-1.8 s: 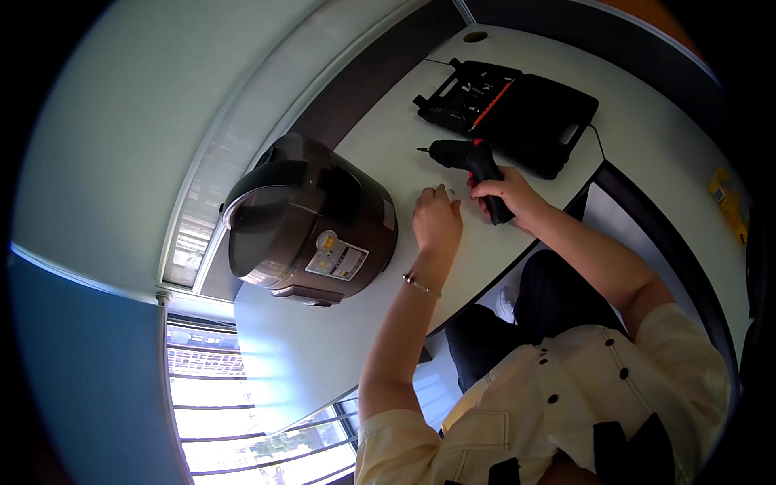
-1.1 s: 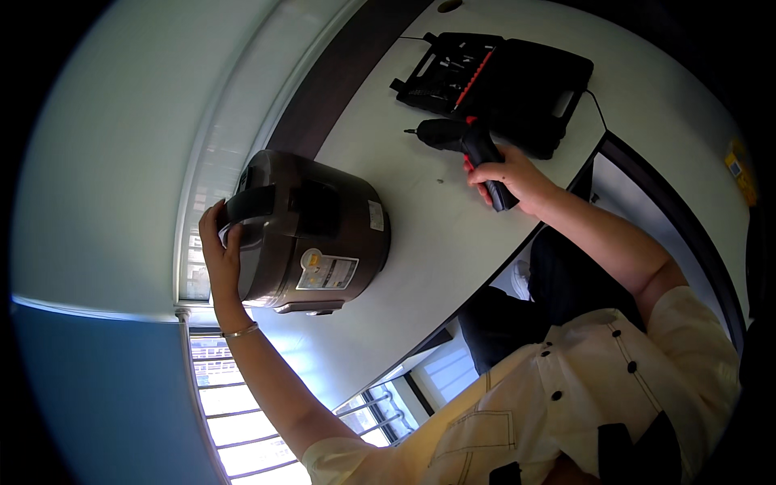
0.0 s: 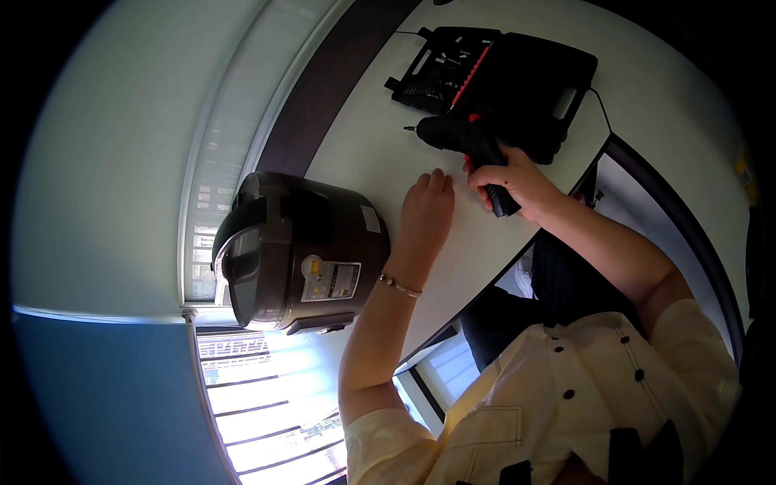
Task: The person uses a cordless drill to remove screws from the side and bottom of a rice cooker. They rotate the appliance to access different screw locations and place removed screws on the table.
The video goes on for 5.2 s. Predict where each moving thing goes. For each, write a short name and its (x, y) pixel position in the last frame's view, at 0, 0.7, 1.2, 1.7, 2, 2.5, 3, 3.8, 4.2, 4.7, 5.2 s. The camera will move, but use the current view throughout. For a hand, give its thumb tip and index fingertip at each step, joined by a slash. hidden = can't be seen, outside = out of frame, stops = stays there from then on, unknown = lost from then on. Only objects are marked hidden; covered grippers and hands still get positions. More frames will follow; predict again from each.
black and red cordless drill: (472, 138) (471, 140) (466, 146) (456, 158) (453, 163) (450, 170) stops
left hand: (442, 196)/(444, 186) (418, 212)/(428, 201) (339, 223)/(336, 205) (304, 195)/(305, 187) (310, 196)/(309, 191) (309, 202)/(310, 196) (304, 198)/(306, 187) (311, 195)/(312, 195) (312, 194)/(311, 194) (313, 193)/(314, 190) (313, 200)/(315, 185)
right hand: (472, 179)/(471, 170) (472, 183)/(469, 175) (475, 186)/(470, 177) (468, 201)/(464, 192) (467, 206)/(463, 195) (469, 211)/(460, 200) (469, 211)/(459, 202) (470, 211)/(461, 199) stops

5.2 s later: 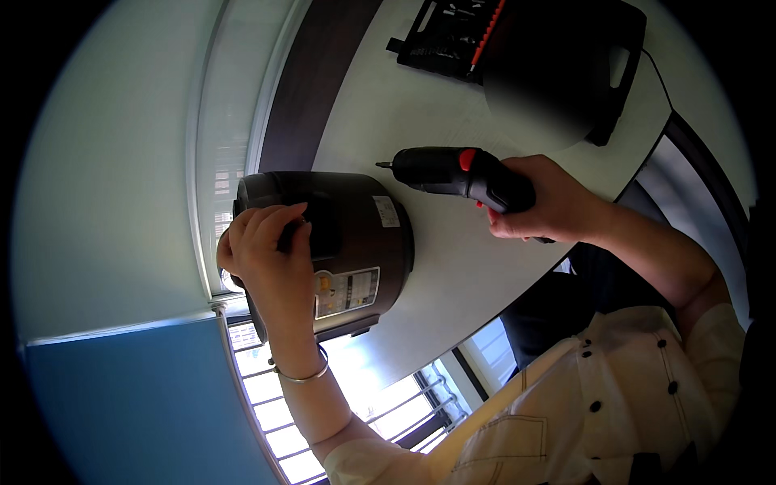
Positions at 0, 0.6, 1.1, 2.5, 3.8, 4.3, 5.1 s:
black and red cordless drill: (468, 175) (441, 180) (444, 177) (442, 181) (445, 182) (441, 182) (446, 177)
right hand: (499, 231)/(493, 212) (474, 242)/(462, 218) (475, 237)/(470, 217) (479, 240)/(475, 217) (477, 240)/(480, 219) (479, 248)/(463, 223) (483, 240)/(465, 217)

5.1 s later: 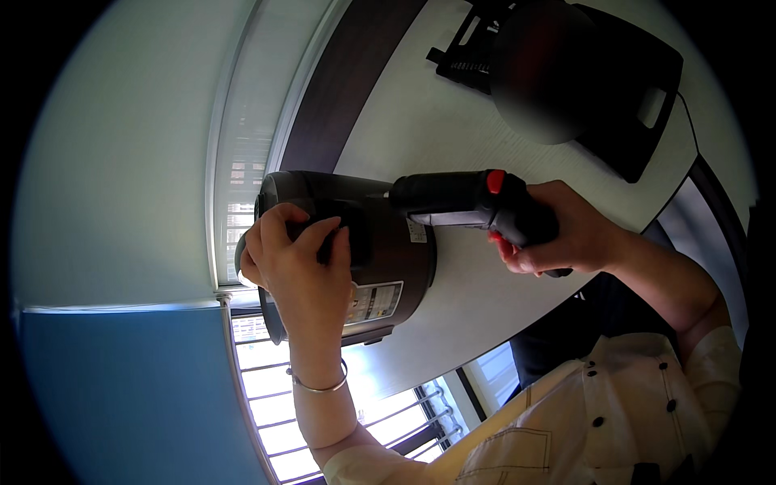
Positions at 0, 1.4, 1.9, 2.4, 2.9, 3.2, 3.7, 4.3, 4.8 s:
black and red cordless drill: (484, 201) (492, 196) (476, 200) (472, 202) (470, 202) (470, 198) (470, 197) (470, 197) (483, 162)
small metal screw: hidden (338, 232) (338, 232) (338, 232) (338, 232) (338, 232) (338, 232) (332, 237) (425, 223)
left hand: (336, 233)/(332, 225) (249, 279)/(229, 257) (255, 276)/(236, 251) (255, 272)/(238, 252) (254, 272)/(238, 251) (253, 273)/(238, 252) (250, 273)/(236, 252) (249, 273)/(237, 252) (237, 285)/(221, 263)
right hand: (514, 269)/(498, 243) (523, 267)/(507, 241) (510, 277)/(500, 246) (509, 279)/(494, 249) (507, 278)/(492, 248) (506, 271)/(495, 246) (508, 269)/(497, 244) (506, 269)/(496, 246) (497, 230)/(492, 217)

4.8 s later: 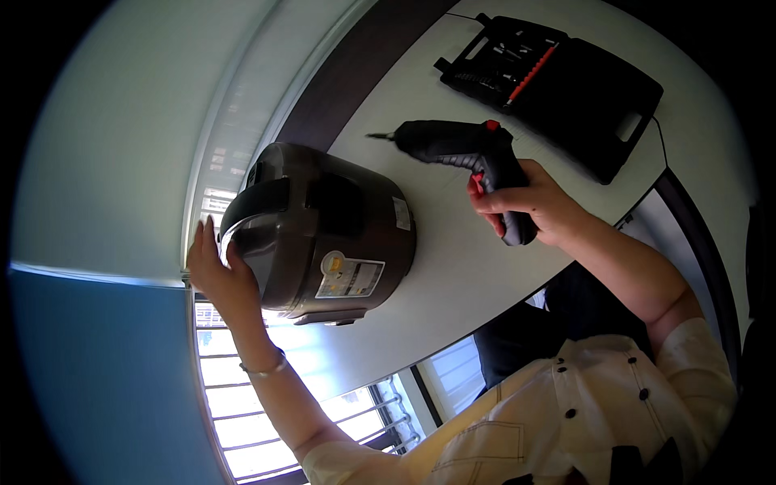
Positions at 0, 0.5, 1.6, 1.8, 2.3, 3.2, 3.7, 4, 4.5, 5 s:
black and red cordless drill: (480, 148) (505, 146) (539, 121) (537, 124) (528, 142) (523, 148) (519, 152) (518, 152) (514, 158) (510, 161)
small metal screw: (422, 195) (491, 200) hidden hidden hidden hidden hidden hidden hidden hidden
left hand: (223, 240)/(213, 214) (456, 250)/(463, 207) (539, 225)/(541, 211) (530, 224)/(531, 211) (353, 214)/(354, 198) (325, 205)/(329, 189) (333, 199)/(329, 196) (329, 196)/(324, 195) (326, 200)/(323, 198) (333, 197)/(320, 201)
right hand: (487, 205)/(482, 198) (499, 189)/(495, 180) (541, 154)/(529, 153) (539, 160)/(528, 156) (535, 187)/(526, 183) (531, 198)/(520, 190) (529, 203)/(521, 194) (529, 204)/(520, 195) (524, 208)/(517, 198) (521, 211)/(515, 201)

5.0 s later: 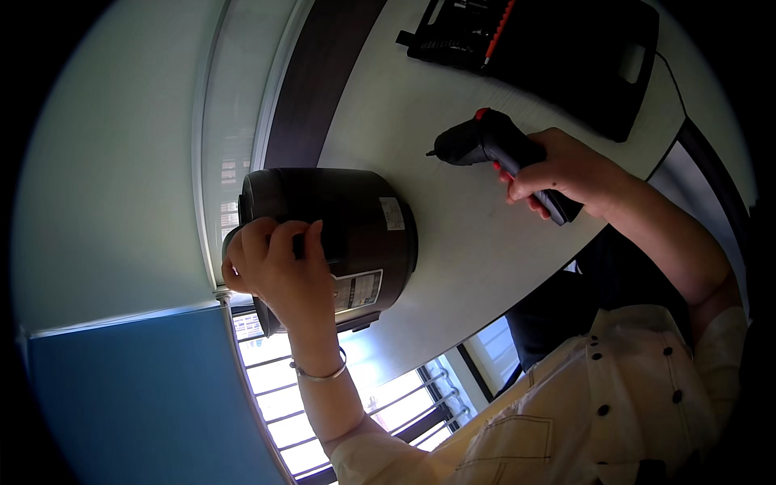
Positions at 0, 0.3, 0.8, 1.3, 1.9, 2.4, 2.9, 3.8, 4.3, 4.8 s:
small metal screw: hidden hidden hidden hidden hidden hidden hidden hidden (440, 251) (433, 269)
left hand: (312, 222)/(300, 230) (315, 217)/(303, 225) (309, 222)/(299, 224) (306, 228)/(298, 230) (304, 228)/(295, 232) (304, 225)/(293, 231) (305, 231)/(295, 232) (398, 267)/(398, 251) (441, 256)/(427, 260) (443, 283)/(439, 279)
right hand: (514, 198)/(510, 183) (514, 201)/(509, 186) (518, 205)/(513, 190) (517, 204)/(512, 190) (514, 203)/(513, 186) (512, 204)/(511, 190) (512, 206)/(510, 191) (516, 168)/(524, 146) (489, 198)/(486, 167) (444, 269)/(445, 266)

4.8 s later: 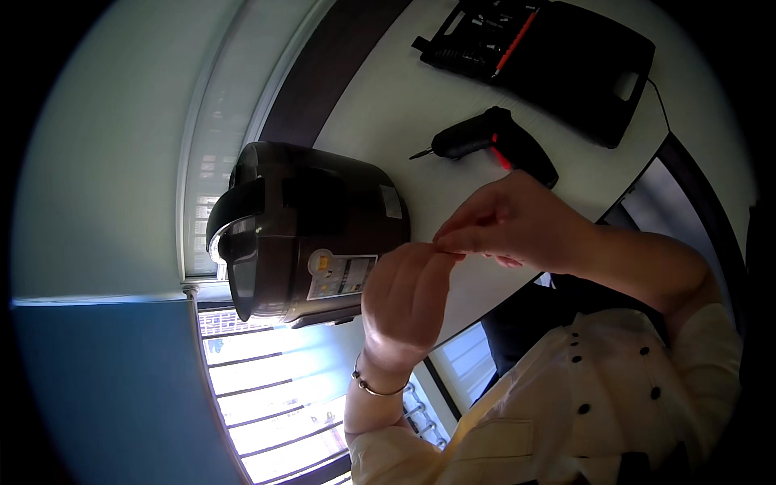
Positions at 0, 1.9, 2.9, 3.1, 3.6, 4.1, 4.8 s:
brown rice cooker: (307, 234) (317, 243) (317, 240) stops
small metal screw: (435, 246) hidden hidden hidden (329, 183) stops
left hand: (443, 262)/(442, 255) (231, 232)/(215, 202) (232, 227)/(218, 198) (233, 224)/(219, 197) (238, 218)/(223, 194) stops
right hand: (447, 245)/(445, 246) (328, 195)/(331, 193) (348, 205)/(340, 196) (341, 197)/(340, 191) (335, 191)/(337, 186) (341, 191)/(339, 187) (356, 202)/(332, 190)

